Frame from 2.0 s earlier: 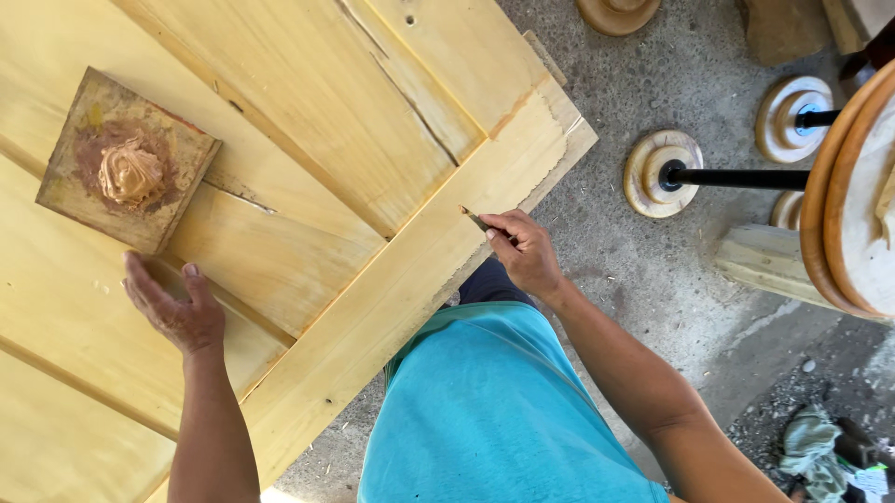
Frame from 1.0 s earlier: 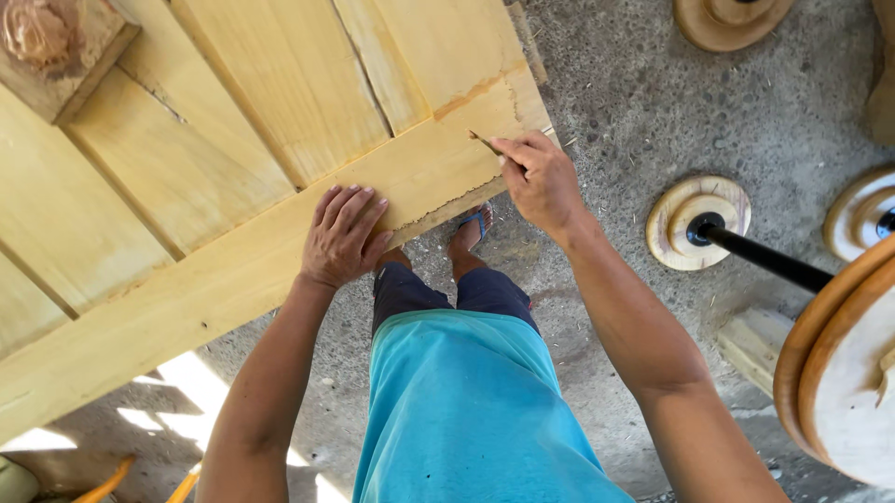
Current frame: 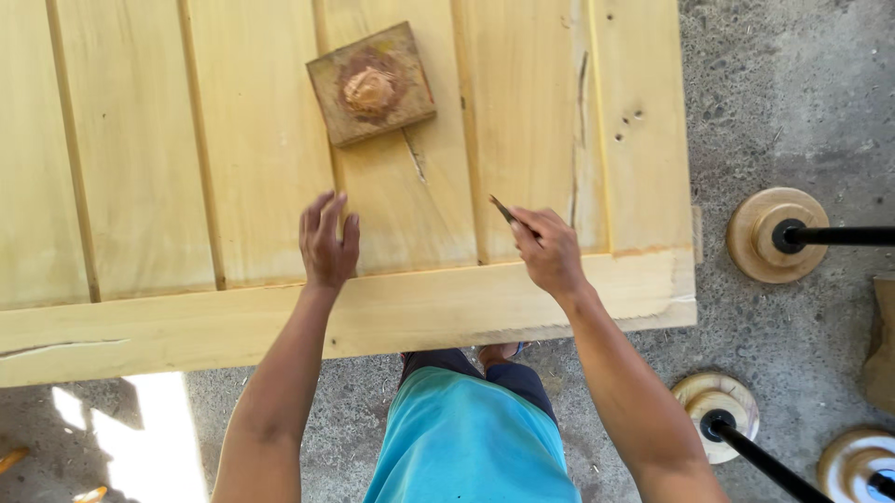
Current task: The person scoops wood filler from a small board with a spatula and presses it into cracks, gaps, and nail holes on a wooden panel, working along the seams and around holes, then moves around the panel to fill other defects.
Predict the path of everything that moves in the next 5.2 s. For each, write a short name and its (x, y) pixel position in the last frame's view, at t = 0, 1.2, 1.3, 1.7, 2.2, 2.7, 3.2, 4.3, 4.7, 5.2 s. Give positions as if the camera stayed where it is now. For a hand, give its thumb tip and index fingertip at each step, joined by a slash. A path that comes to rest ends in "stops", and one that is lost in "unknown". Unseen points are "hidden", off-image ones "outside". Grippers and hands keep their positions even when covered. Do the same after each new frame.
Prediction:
thin metal spatula: (508, 215) (557, 26) (611, 65) (762, 204) (763, 3) (624, 30) (569, 175) (563, 222) (571, 204) (569, 221)
left hand: (358, 209)/(345, 185) (439, 196)/(415, 180) (449, 274)/(425, 263) (531, 359)/(514, 353) (615, 423)/(598, 425) (673, 339)/(658, 354) (567, 364)/(570, 374) unknown
right hand: (514, 223)/(512, 209) (556, 21)/(548, 8) (613, 67)/(602, 57) (767, 204)/(751, 192) (727, 30)/(734, 29) (628, 58)/(612, 51) (578, 166)/(563, 183) (568, 208)/(575, 219) (572, 209)/(580, 225) (571, 220)/(581, 234)

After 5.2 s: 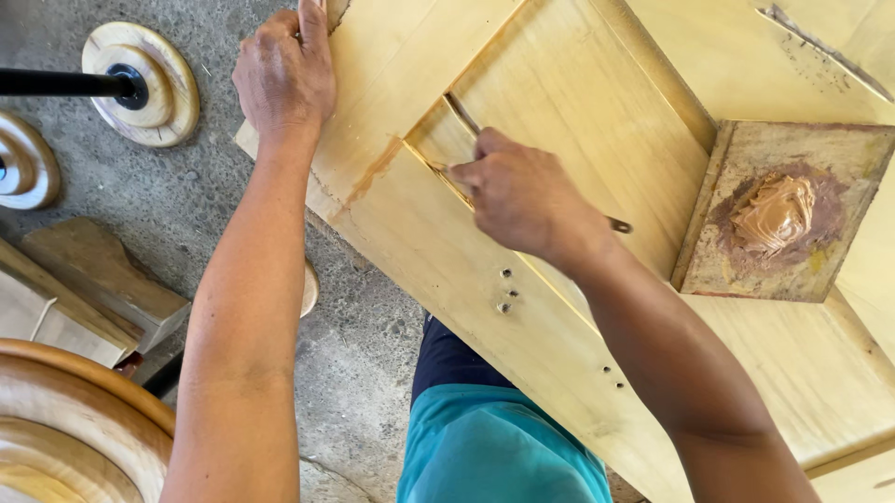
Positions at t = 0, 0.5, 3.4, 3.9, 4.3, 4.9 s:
thin metal spatula: (473, 179) (461, 163) (536, 227) (565, 271) (558, 274) (549, 246)
right hand: (474, 182)/(446, 176) (464, 178)/(439, 166) (535, 247)/(511, 234) (544, 260)/(522, 248) (548, 267)/(530, 255) (542, 253)/(522, 243)

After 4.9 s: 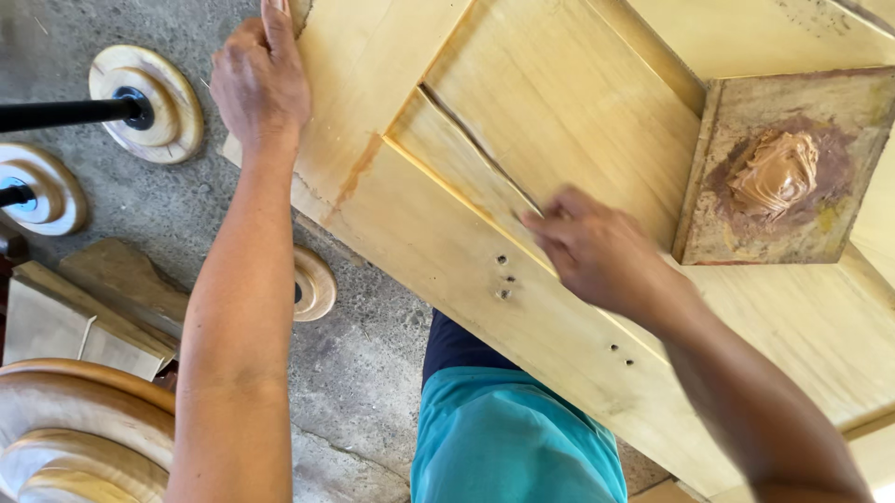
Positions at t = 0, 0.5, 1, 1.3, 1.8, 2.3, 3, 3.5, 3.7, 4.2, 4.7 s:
thin metal spatula: (543, 229) (554, 258) (418, 158) (484, 211) (742, 250) (721, 233) (411, 200) (401, 201) (405, 217) (371, 277) (419, 276)
left hand: outside/(285, 43) outside/(287, 45) outside/(288, 42) outside/(291, 44) outside/(270, 32) outside/(265, 42) (314, 64)/(319, 52) (325, 78)/(334, 62) (324, 78)/(337, 66) (313, 77)/(324, 70) (312, 80)/(322, 67)
right hand: (536, 237)/(516, 227) (540, 256)/(521, 243) (432, 169)/(413, 153) (503, 223)/(474, 204) (727, 279)/(740, 253) (713, 266)/(718, 239) (408, 233)/(413, 197) (382, 234)/(398, 202) (384, 232)/(407, 198) (374, 229)/(394, 203) (391, 218)/(396, 206)

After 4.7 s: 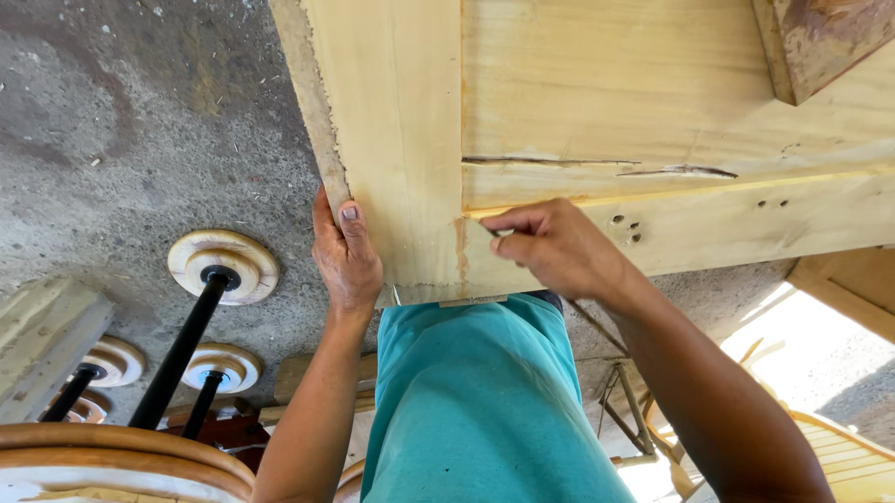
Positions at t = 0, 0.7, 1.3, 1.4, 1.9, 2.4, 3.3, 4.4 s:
thin metal spatula: (545, 272) (552, 260) (494, 238) (486, 233) (482, 222) (487, 243) (529, 163) outside
left hand: (350, 203)/(336, 178) (353, 202)/(340, 177) (345, 196)/(341, 175) (342, 193)/(338, 173) (343, 186)/(342, 167) (340, 179)/(345, 169) (490, 310)/(473, 304) (539, 206)/(519, 201)
right hand: (490, 250)/(479, 231) (498, 232)/(487, 225) (513, 260)/(496, 237) (503, 256)/(488, 234) (497, 245)/(483, 221) (508, 258)/(493, 238) (487, 185)/(459, 186) outside

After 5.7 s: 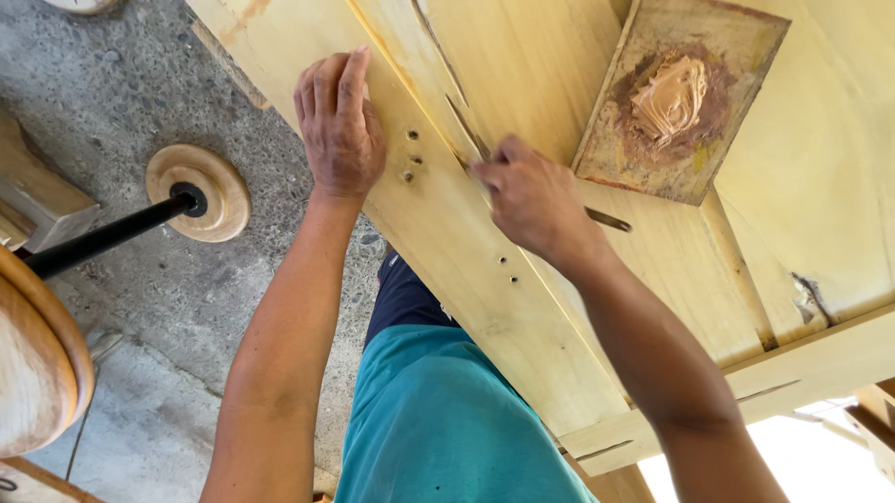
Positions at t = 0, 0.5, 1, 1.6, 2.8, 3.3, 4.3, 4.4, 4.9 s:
thin metal spatula: (538, 194) (525, 154) (535, 172) (520, 163) (433, 102) (438, 80) (435, 96) (420, 81) (497, 187)
left hand: (360, 91)/(362, 37) (367, 94)/(363, 26) (366, 99)/(365, 36) (362, 102)/(362, 40) (360, 100)/(359, 33) (359, 105)/(357, 40) (347, 95)/(336, 28) (348, 96)/(338, 27) (351, 97)/(342, 34)
right hand: (500, 178)/(477, 169) (486, 155)/(462, 150) (472, 149)/(454, 134) (480, 144)/(454, 132) (452, 126)/(434, 107) (449, 101)/(428, 86) (441, 106)/(421, 80) (431, 100)/(409, 78) (493, 193)/(476, 176)

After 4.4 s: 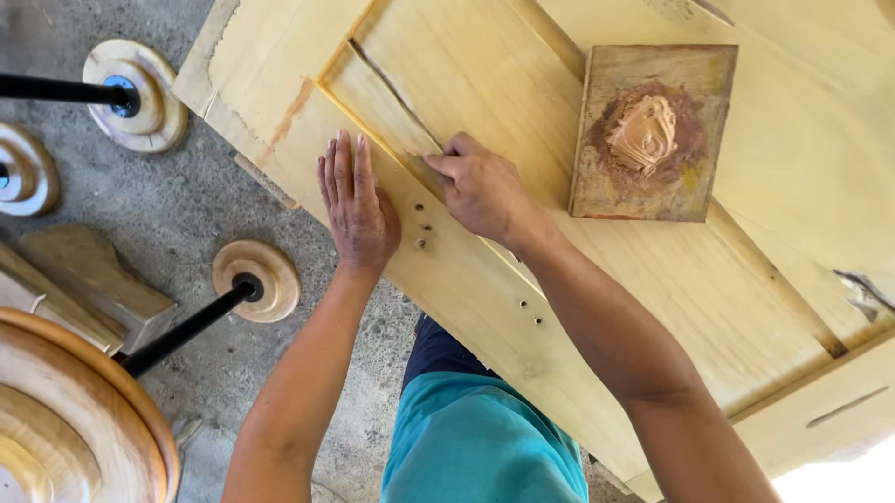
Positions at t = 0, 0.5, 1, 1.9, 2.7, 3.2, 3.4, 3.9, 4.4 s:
thin metal spatula: (431, 162) (517, 237) (507, 247) hidden (490, 336) (267, 367) (188, 364) outside outside
left hand: (373, 185)/(358, 135) (376, 185)/(362, 139) (380, 178)/(356, 120) (404, 432)/(403, 423) outside outside outside outside outside/(85, 481)
right hand: (443, 175)/(422, 161) (513, 243)/(495, 231) (516, 257)/(496, 241) (586, 304)/(586, 277) (480, 354)/(493, 335) (265, 381)/(269, 356) (185, 378)/(185, 352) outside outside

